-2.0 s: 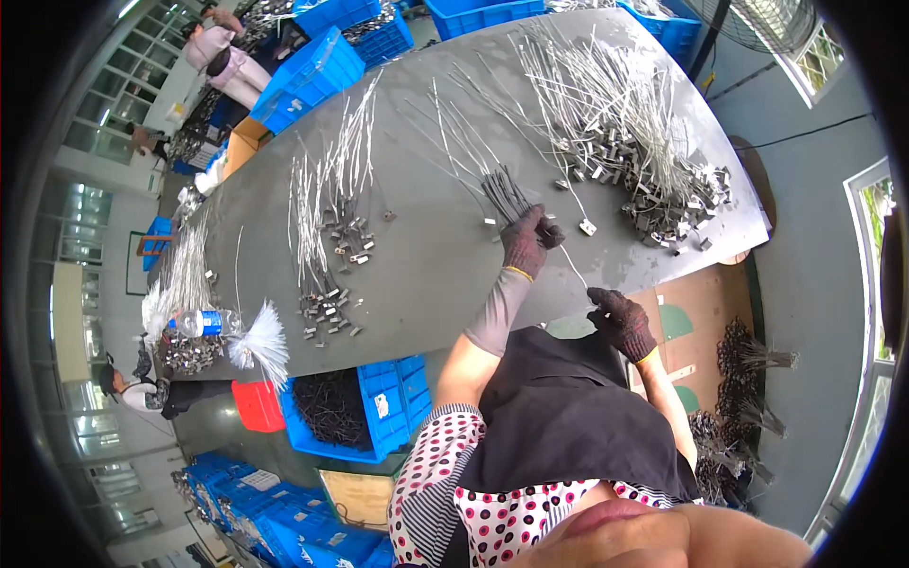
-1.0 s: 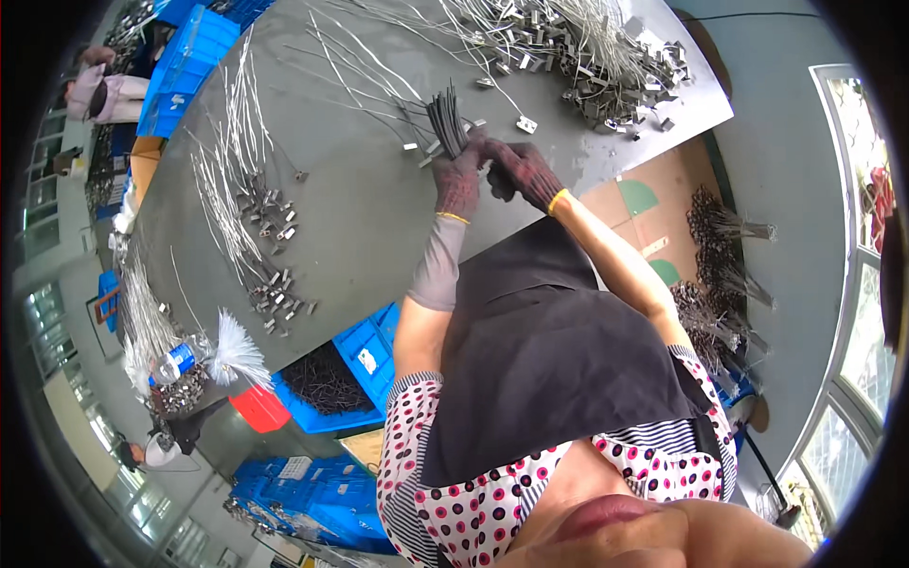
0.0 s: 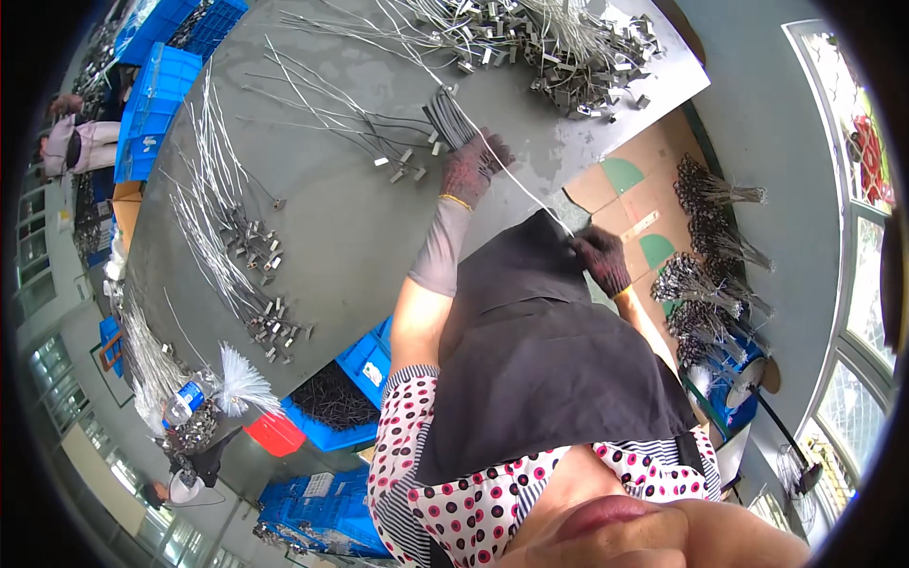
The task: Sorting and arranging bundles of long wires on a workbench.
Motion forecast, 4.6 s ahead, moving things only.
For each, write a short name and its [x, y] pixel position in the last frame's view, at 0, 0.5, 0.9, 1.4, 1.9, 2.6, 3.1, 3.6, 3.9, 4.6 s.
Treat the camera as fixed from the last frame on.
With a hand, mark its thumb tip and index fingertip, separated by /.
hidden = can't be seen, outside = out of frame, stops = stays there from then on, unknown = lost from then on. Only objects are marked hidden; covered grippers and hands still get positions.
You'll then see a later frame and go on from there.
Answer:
bundle of short black sleeves: [452, 122] [396, 114] [428, 121] [392, 122] [407, 122] [416, 116] [418, 106] [378, 114] [388, 115] [396, 124]
long wire with metal clip: [476, 131] [532, 209] [503, 176] [397, 112] [348, 109] hidden hidden hidden hidden hidden
long wire with metal clip: hidden hidden hidden hidden [391, 42] [427, 76] [514, 178] [517, 188] [507, 183] [355, 101]
left hand: [485, 131]/[490, 134] [433, 107]/[439, 106] [457, 129]/[465, 125] [433, 129]/[441, 127] [430, 131]/[437, 133] [447, 128]/[452, 124] [456, 106]/[462, 112] [416, 101]/[425, 104] [426, 113]/[435, 115] [438, 129]/[444, 133]
right hand: [576, 241]/[575, 243] [614, 302]/[614, 305] [589, 252]/[589, 254] [503, 184]/[497, 195] [431, 94]/[443, 96] [507, 166]/[507, 160] [598, 276]/[598, 279] [608, 277]/[610, 282] [593, 254]/[595, 260] [459, 57]/[476, 59]

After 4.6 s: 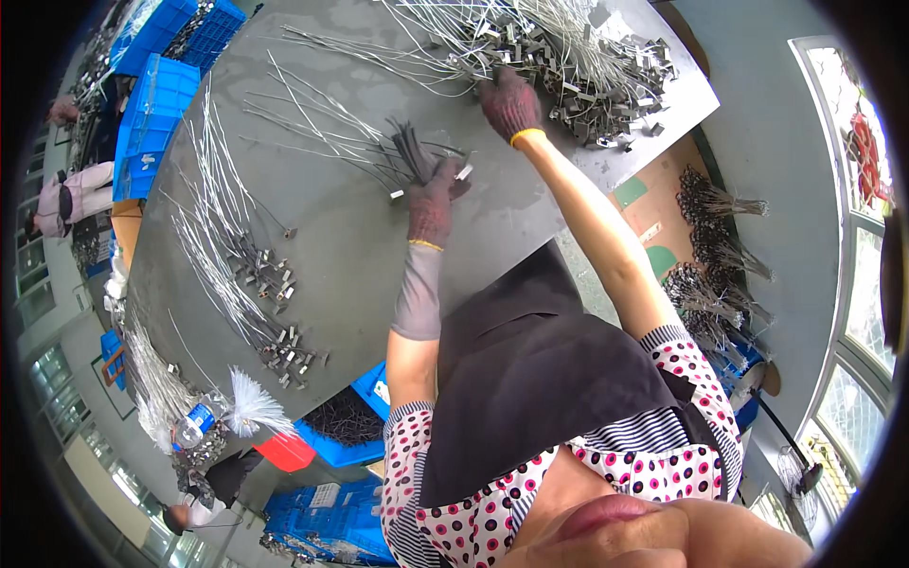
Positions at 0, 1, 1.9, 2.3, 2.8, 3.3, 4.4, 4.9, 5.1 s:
bundle of short black sleeves: [412, 153] [479, 153] [495, 174] [420, 154] [470, 144] [411, 156] [403, 210] [446, 198] [451, 195]
long wire with metal clip: hidden [530, 198] [548, 223] [449, 156] [397, 130] hidden hidden hidden hidden
left hand: [457, 159]/[461, 162] [516, 159]/[519, 159] [525, 189]/[530, 185] [457, 155]/[466, 150] [491, 150]/[495, 151] [435, 170]/[442, 176] [440, 211]/[441, 199] [481, 209]/[480, 201] [483, 208]/[481, 199]
right hand: [477, 82]/[491, 82] [607, 283]/[603, 287] [629, 283]/[627, 285] [531, 237]/[524, 244] [493, 128]/[490, 129] [498, 89]/[504, 75] [526, 139]/[528, 128] [524, 138]/[532, 134] [537, 158]/[546, 152]

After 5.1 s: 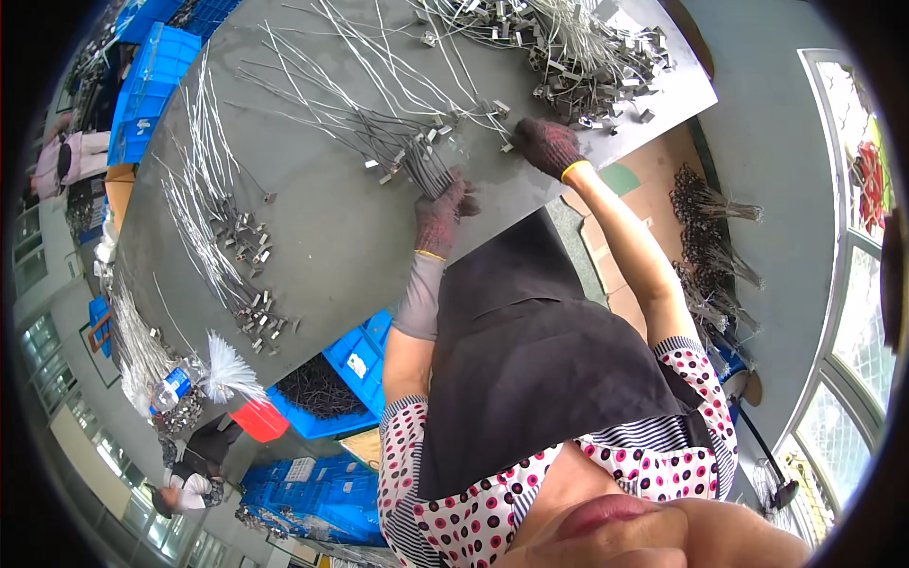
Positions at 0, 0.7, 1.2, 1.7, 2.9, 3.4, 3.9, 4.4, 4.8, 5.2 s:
bundle of short black sleeves: [428, 169] [484, 133] [479, 139] [501, 179] [371, 156] [443, 133] [383, 139] [390, 150] [412, 145] [419, 159]
long wire with metal clip: [432, 92] [507, 139] [558, 224] [512, 177] hidden hidden hidden hidden hidden hidden
long wire with metal clip: hidden hidden hidden hidden [386, 73] [460, 141] [524, 213] [519, 216] [499, 203] [414, 138]
left hand: [458, 183]/[459, 175] [515, 149]/[525, 148] [518, 152]/[524, 154] [532, 196]/[540, 193] [391, 160]/[382, 163] [478, 145]/[486, 143] [422, 127]/[429, 123] [430, 151]/[434, 147] [449, 155]/[453, 156] [458, 164]/[465, 164]
right hand: [518, 138]/[528, 133] [579, 229]/[574, 235] [614, 339]/[611, 353] [578, 263]/[576, 272] [455, 114]/[455, 104] [546, 228]/[544, 223] [605, 304]/[605, 309] [592, 273]/[595, 276] [558, 258]/[551, 252] [516, 213]/[510, 211]

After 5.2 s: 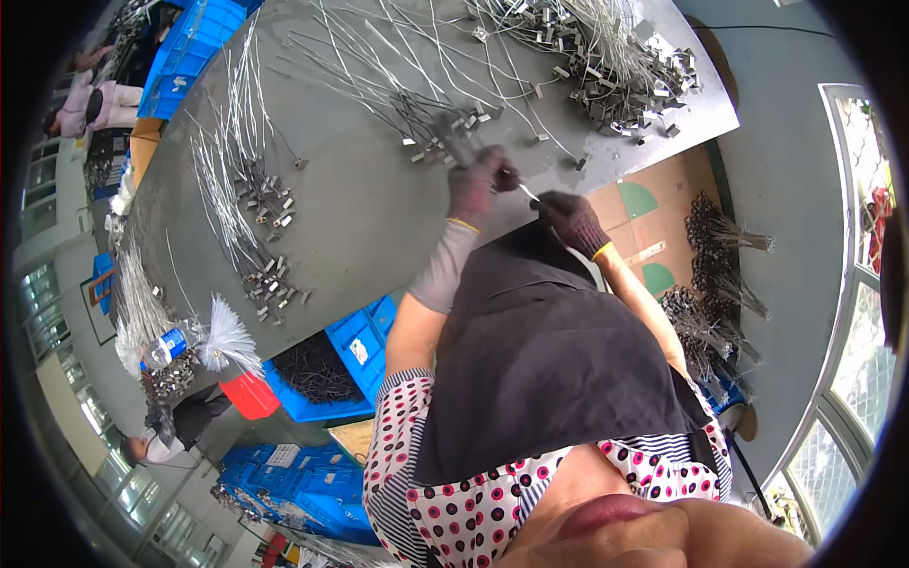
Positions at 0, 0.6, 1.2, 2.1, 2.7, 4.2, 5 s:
bundle of short black sleeves: [457, 141] [460, 126] [391, 134] [435, 105] [466, 137] [386, 147] [448, 117]
long wire with metal clip: [454, 121] [406, 87] hidden hidden hidden hidden hidden
long wire with metal clip: [446, 64] [446, 64] [450, 63] [545, 188] [520, 179] hidden hidden
long wire with metal clip: [472, 81] [472, 81] [472, 81] [472, 81] [472, 81] [434, 70] [551, 210]
left hand: [495, 150]/[501, 152] [487, 138]/[487, 137] [422, 140]/[431, 140] [480, 100]/[487, 97] [500, 145]/[509, 147] [416, 146]/[427, 146] [485, 121]/[490, 117]
right hand: [543, 206]/[537, 204] [486, 131]/[483, 131] [505, 130]/[512, 122] [608, 304]/[609, 313] [587, 253]/[591, 250] [503, 125]/[509, 120] [606, 312]/[604, 315]

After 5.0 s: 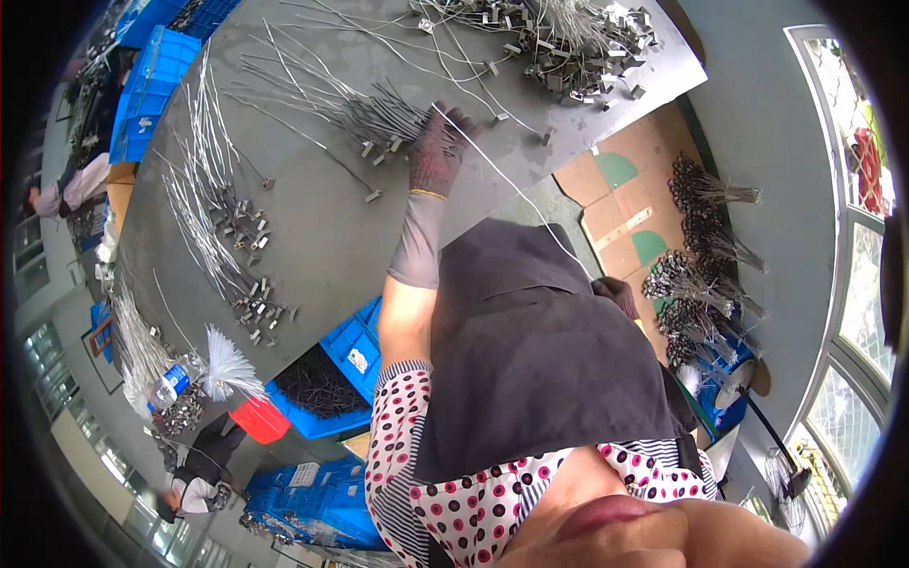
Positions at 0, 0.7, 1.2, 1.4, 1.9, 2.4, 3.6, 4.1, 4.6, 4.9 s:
bundle of short black sleeves: [401, 115] [384, 125] [353, 120] [430, 129] [406, 120] [456, 116] [459, 141] [444, 128] [454, 130] [483, 127]
long wire with metal clip: [518, 190] [497, 186] [436, 149] [390, 97] hidden hidden hidden hidden hidden hidden
long wire with metal clip: [442, 60] [442, 60] [442, 60] [442, 60] [440, 51] [476, 120] [443, 97] [390, 101] hidden hidden
long wire with metal clip: [472, 68] [472, 68] [472, 68] [472, 68] [472, 68] [472, 68] [472, 68] [472, 68] [479, 87] [532, 176]
left hand: [439, 112]/[444, 107] [425, 126]/[430, 119] [395, 116]/[402, 112] [460, 137]/[461, 132] [419, 132]/[411, 142] [487, 124]/[492, 131] [495, 148]/[501, 145] [486, 156]/[488, 149] [480, 147]/[479, 157] [511, 142]/[519, 141]
right hand: [597, 285]/[595, 289] [579, 249]/[576, 250] [540, 207]/[539, 207] [484, 137]/[485, 140] [493, 129]/[496, 116] [561, 216]/[558, 212] [540, 165]/[538, 164] [466, 140]/[472, 128] [546, 192]/[543, 185] [598, 287]/[594, 296]

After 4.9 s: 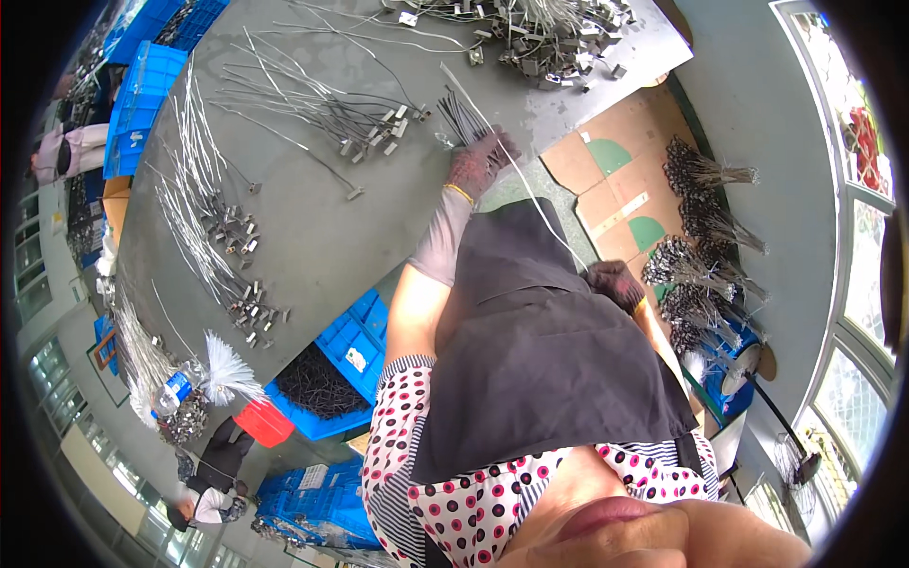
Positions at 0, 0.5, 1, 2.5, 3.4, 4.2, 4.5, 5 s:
bundle of short black sleeves: [463, 118] [414, 110] [408, 113] [369, 104] [320, 129] [308, 119] [412, 102] [393, 106]
long wire with metal clip: [514, 163] [536, 193] [503, 183] [371, 43] [371, 43] [371, 43] hidden hidden
long wire with metal clip: hidden hidden hidden [494, 154] [475, 170] [453, 159] [373, 74] hidden
long wire with metal clip: hidden hidden hidden [393, 40] [393, 40] [393, 40] [393, 40] [371, 34]
left hand: [492, 131]/[501, 129] [454, 106]/[461, 107] [437, 115]/[447, 114] [400, 89]/[410, 91] [348, 107]/[360, 112] [339, 98]/[349, 98] [443, 107]/[452, 108] [404, 125]/[403, 129]
right hand: [589, 273]/[587, 284] [611, 300]/[610, 311] [587, 260]/[587, 260] [584, 242]/[579, 250] [592, 246]/[590, 251] [555, 215]/[555, 222] [489, 118]/[488, 125] [432, 71]/[443, 46]

